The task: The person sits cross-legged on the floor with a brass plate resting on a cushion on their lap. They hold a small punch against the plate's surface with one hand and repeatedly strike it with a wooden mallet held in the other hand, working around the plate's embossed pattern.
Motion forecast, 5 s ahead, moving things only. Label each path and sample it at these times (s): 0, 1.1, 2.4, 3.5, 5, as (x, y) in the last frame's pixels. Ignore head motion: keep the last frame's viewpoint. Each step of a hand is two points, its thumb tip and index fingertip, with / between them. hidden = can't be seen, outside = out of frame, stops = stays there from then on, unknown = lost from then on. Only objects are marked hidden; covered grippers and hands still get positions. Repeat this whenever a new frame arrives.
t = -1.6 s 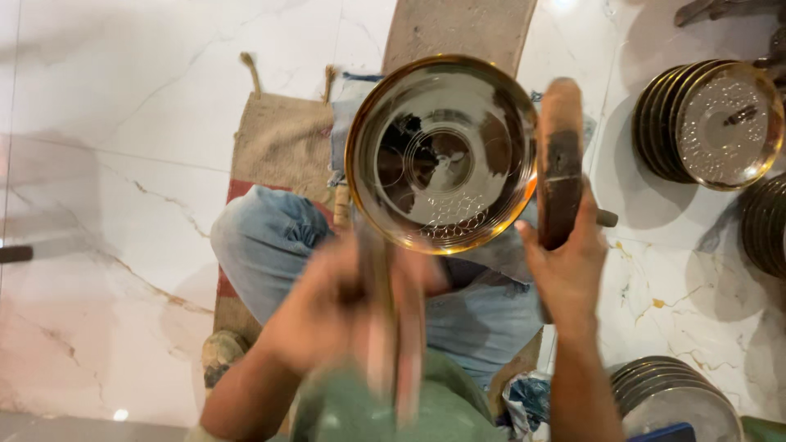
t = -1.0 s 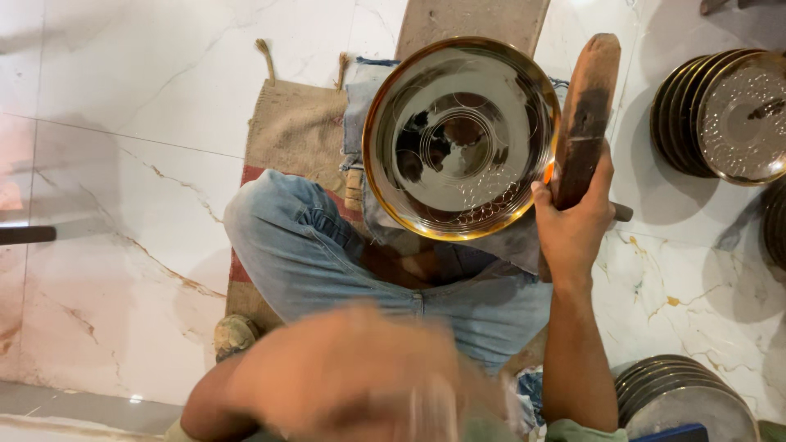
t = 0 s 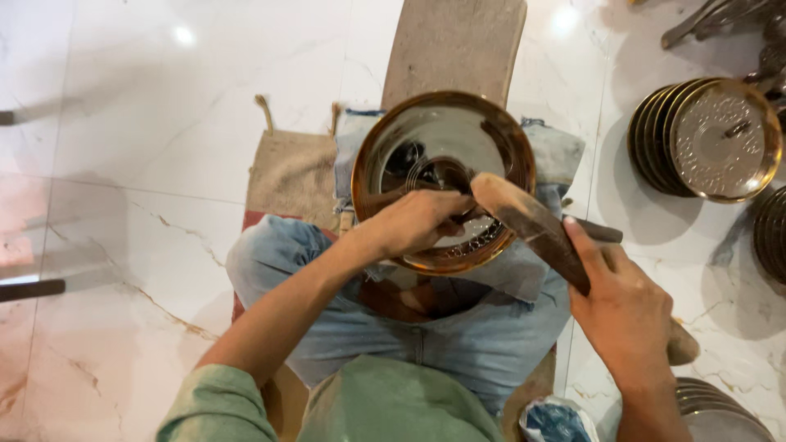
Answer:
wooden mallet: (571, 255) (533, 238) (670, 292) (581, 222) (547, 191)
small metal punch: (467, 211) (441, 206) (458, 190) (460, 200) (438, 189)
left hand: (458, 231)/(481, 205) (448, 219)/(450, 192) (457, 216)/(478, 181) (454, 219)/(471, 193) (443, 207)/(444, 185)
right hand: (560, 268)/(602, 220) (529, 258)/(544, 191) (559, 269)/(638, 241) (558, 253)/(594, 190) (569, 236)/(525, 152)

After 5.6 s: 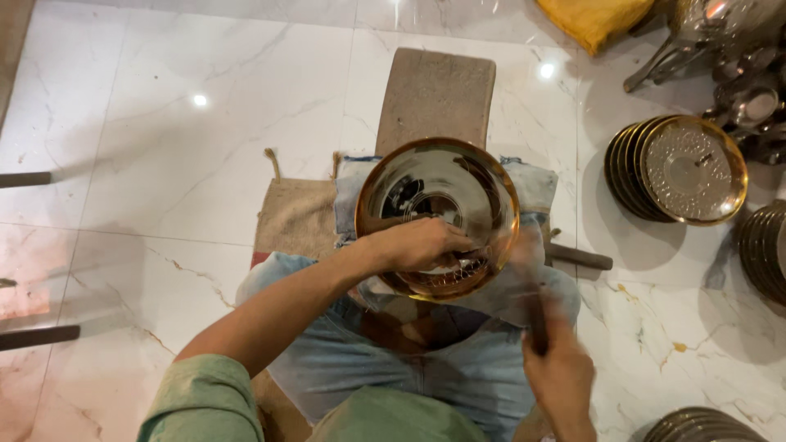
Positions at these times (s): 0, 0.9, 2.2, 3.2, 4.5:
wooden mallet: (536, 313) (551, 290) (558, 235) (535, 223) (605, 320)
small metal punch: (467, 254) (466, 242) (401, 251) (437, 234) (474, 248)
left hand: (454, 269)/(480, 250) (459, 262)/(476, 232) (418, 252)/(406, 249) (444, 250)/(445, 227) (457, 261)/(492, 241)
right hand: (530, 335)/(563, 292) (526, 319)/(567, 280) (515, 242)/(444, 189) (575, 266)/(522, 208) (556, 326)/(621, 304)

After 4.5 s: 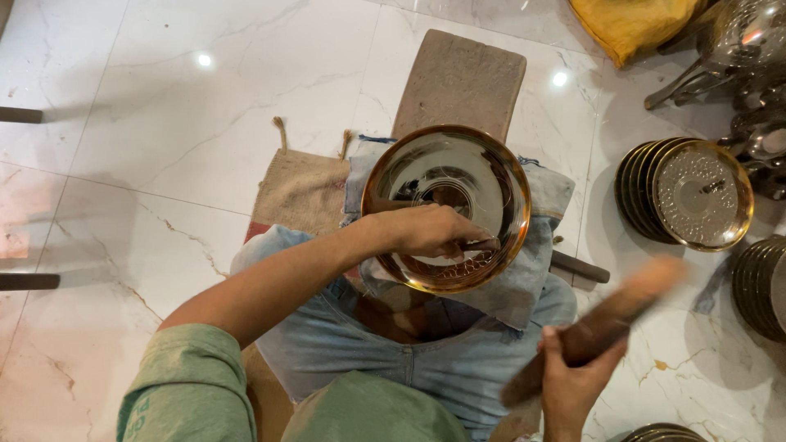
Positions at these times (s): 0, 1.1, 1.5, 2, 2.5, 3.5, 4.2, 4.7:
wooden mallet: (596, 331) (571, 240) (520, 225) (508, 217) (592, 257) (549, 328) (596, 272) (564, 271)
small metal punch: (476, 246) (402, 242) (408, 237) (408, 236) (441, 226) (463, 208) (484, 229) (475, 236)
left hand: (458, 256)/(495, 240) (419, 240)/(403, 238) (429, 242)/(412, 237) (429, 240)/(417, 232) (446, 243)/(444, 229) (466, 225)/(481, 197) (473, 248)/(500, 225) (468, 249)/(497, 225)
right hand: (547, 332)/(613, 317) (514, 237)/(444, 183) (515, 229)/(455, 182) (523, 234)/(466, 168) (559, 270)/(539, 197) (508, 347)/(561, 322) (554, 293)/(603, 252) (551, 288)/(597, 241)

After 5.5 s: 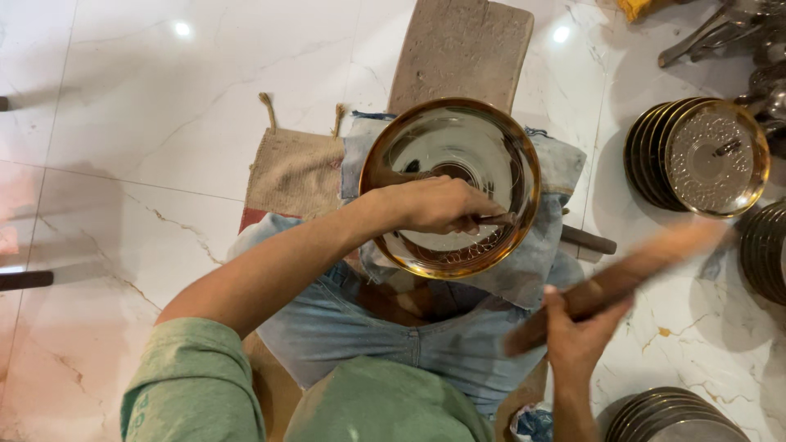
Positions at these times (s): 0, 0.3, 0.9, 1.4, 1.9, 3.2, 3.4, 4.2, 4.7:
wooden mallet: (608, 289) (571, 244) (579, 209) (656, 151) (588, 233) (587, 218) (545, 192) (568, 135) (548, 210)
small metal punch: (491, 220) (479, 206) (415, 191) (448, 189) (477, 205) (469, 195) (443, 184) (413, 193) (436, 193)
left hand: (470, 232)/(509, 216) (467, 221)/(494, 199) (433, 193)/(419, 181) (454, 211)/(453, 173) (465, 225)/(487, 199) (459, 212)/(479, 186) (441, 208)/(446, 178) (427, 204)/(411, 188) (438, 214)/(440, 188)
right hand: (545, 290)/(616, 270) (548, 268)/(592, 218) (572, 225)/(547, 159) (579, 225)/(652, 176) (553, 271)/(587, 220) (558, 257)/(594, 197) (569, 233)/(552, 158) (534, 198)/(573, 105) (555, 240)/(544, 168)

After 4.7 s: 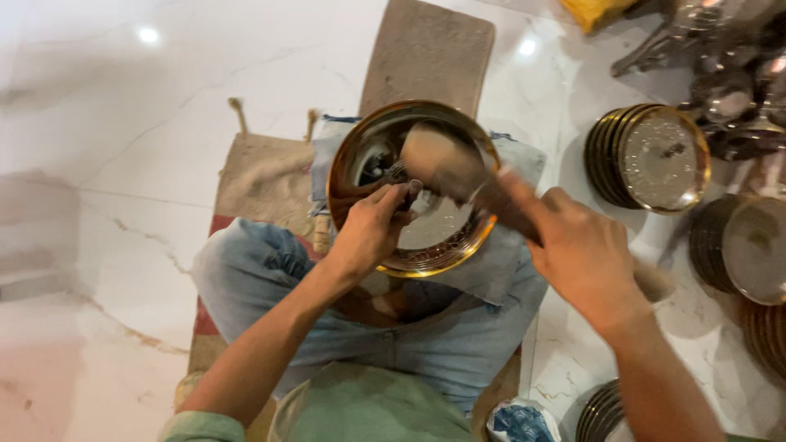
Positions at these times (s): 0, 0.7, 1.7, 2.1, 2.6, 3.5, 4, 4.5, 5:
wooden mallet: (516, 209) (532, 272) (553, 198) (518, 198) (500, 186) (541, 256) (547, 232) (507, 203) (500, 219)
small metal punch: (409, 195) (451, 231) (428, 198) (375, 205) (394, 200) (422, 198) (418, 203) (366, 221) (368, 241)
left hand: (412, 216)/(413, 190) (432, 241)/(463, 223) (422, 216)/(439, 186) (391, 216)/(378, 198) (403, 216)/(396, 196) (425, 221)/(430, 184) (417, 218)/(422, 185) (384, 226)/(367, 211) (385, 243)/(370, 232)
right hand: (524, 238)/(511, 168) (507, 291)/(546, 261) (525, 238)/(548, 183) (499, 197)/(441, 148) (512, 206)/(462, 146) (515, 285)/(568, 244) (529, 237)/(531, 174) (504, 209)/(435, 163) (454, 218)/(372, 204)

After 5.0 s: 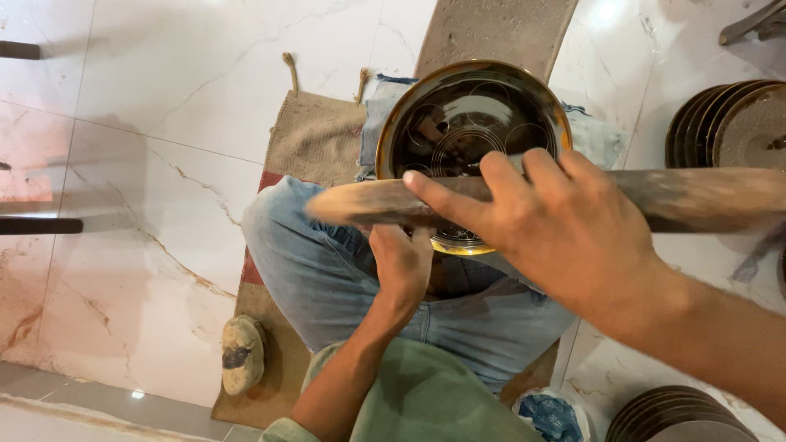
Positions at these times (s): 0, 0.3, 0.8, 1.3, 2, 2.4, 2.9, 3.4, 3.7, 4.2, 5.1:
wooden mallet: (559, 203) (585, 203) (561, 178) (605, 228) (577, 304) (656, 185) (595, 195) (562, 226) (626, 313) (560, 345) (559, 196)
small metal punch: (410, 212) (410, 224) (429, 191) (475, 192) (482, 179) (454, 186) (428, 194) (390, 185) (499, 216) (502, 250) (426, 194)
left hand: (427, 216)/(413, 202) (427, 215)/(409, 203) (443, 202)/(429, 198) (476, 213)/(478, 192) (486, 205)/(493, 184) (456, 205)/(458, 172) (440, 202)/(428, 183) (421, 183)/(405, 167) (487, 235)/(517, 205) (476, 257)/(507, 249) (443, 208)/(425, 182)
right hand: (506, 197)/(418, 174) (520, 191)/(434, 166) (572, 189)/(507, 133) (592, 245)/(606, 174) (532, 312)/(592, 289) (564, 228)/(639, 183) (571, 193)/(506, 124) (572, 242)/(574, 189) (560, 307)/(630, 294) (523, 361)/(560, 328) (538, 222)/(567, 148)

